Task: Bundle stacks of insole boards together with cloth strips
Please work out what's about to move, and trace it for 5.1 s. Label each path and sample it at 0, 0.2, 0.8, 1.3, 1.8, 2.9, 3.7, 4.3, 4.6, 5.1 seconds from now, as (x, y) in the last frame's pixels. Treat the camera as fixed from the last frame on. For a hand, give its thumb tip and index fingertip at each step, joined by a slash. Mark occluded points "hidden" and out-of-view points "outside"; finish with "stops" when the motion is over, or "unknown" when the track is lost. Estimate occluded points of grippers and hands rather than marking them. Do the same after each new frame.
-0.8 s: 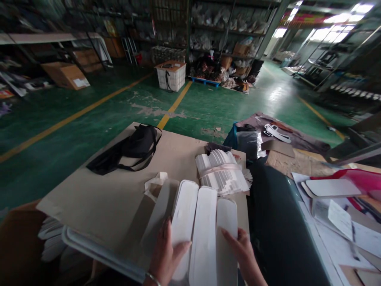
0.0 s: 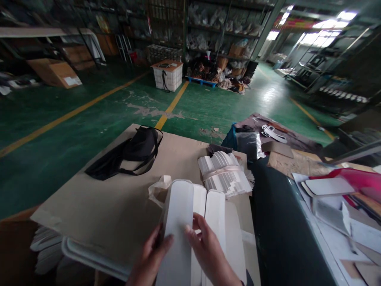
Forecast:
large stack of white insole boards: (192, 234) (189, 232) (188, 232) (186, 231) (185, 230) (189, 231) (177, 230) (189, 231) stops
small stack of insole boards: hidden hidden (231, 239) (227, 239) (229, 240) (230, 228) (154, 217) (173, 228) hidden hidden
left hand: (171, 232)/(170, 220) (166, 219)/(164, 213) (166, 219)/(161, 217) unknown
right hand: (190, 226)/(191, 218) (212, 224)/(219, 214) (233, 230)/(235, 226) (227, 234)/(233, 239) (227, 233)/(235, 237) (224, 237)/(228, 235) (144, 248)/(149, 224) (175, 226)/(178, 238) (178, 234)/(181, 245) (228, 232)/(232, 237)

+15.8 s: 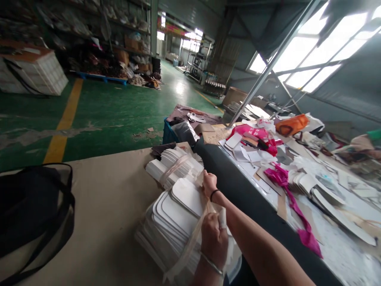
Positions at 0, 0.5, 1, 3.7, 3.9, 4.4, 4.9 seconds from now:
large stack of white insole boards: (182, 232) (178, 245) (178, 229) (189, 224) (196, 226) (209, 232) (213, 218)
cream cloth strip: (207, 213) (200, 221) (202, 214) (209, 201) (213, 200) (216, 198) (221, 201)
left hand: (220, 215)/(225, 229) (213, 228)/(221, 235) (203, 230)/(206, 230) (202, 218)/(202, 220) (206, 216)/(207, 218) (206, 222)/(206, 221) (206, 238)/(203, 228)

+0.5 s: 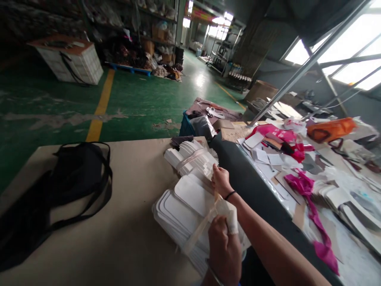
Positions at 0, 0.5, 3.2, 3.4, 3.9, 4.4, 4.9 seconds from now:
large stack of white insole boards: (193, 224) (193, 210) (205, 207) (212, 210) (224, 219) (229, 207) (213, 217)
cream cloth strip: (215, 208) (215, 204) (223, 194) (228, 194) (231, 192) (236, 195) (227, 204)
left hand: (227, 216)/(233, 224) (216, 217)/(218, 218) (215, 208)/(215, 210) (219, 206)/(220, 209) (218, 211)/(218, 211) (218, 224)/(216, 216) (218, 224)/(219, 217)

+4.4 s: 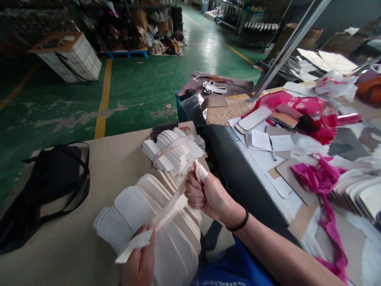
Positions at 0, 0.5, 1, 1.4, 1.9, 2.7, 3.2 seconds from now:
large stack of white insole boards: (152, 229) (152, 230) (148, 241) stops
cream cloth strip: (170, 211) (177, 212) (155, 221) (152, 213) (154, 215) (149, 223) (154, 224)
left hand: (149, 242)/(154, 229) (158, 238)/(168, 226) (153, 237)/(165, 236) (157, 218)/(166, 232) (161, 235)/(168, 228) (150, 237)/(155, 233) (154, 240)/(157, 236)
right hand: (192, 159)/(200, 188) (207, 177)/(215, 180) (157, 236)/(160, 233) (161, 224)/(168, 234) (159, 227)/(168, 234) (155, 229)/(164, 230) (160, 227)/(165, 231)

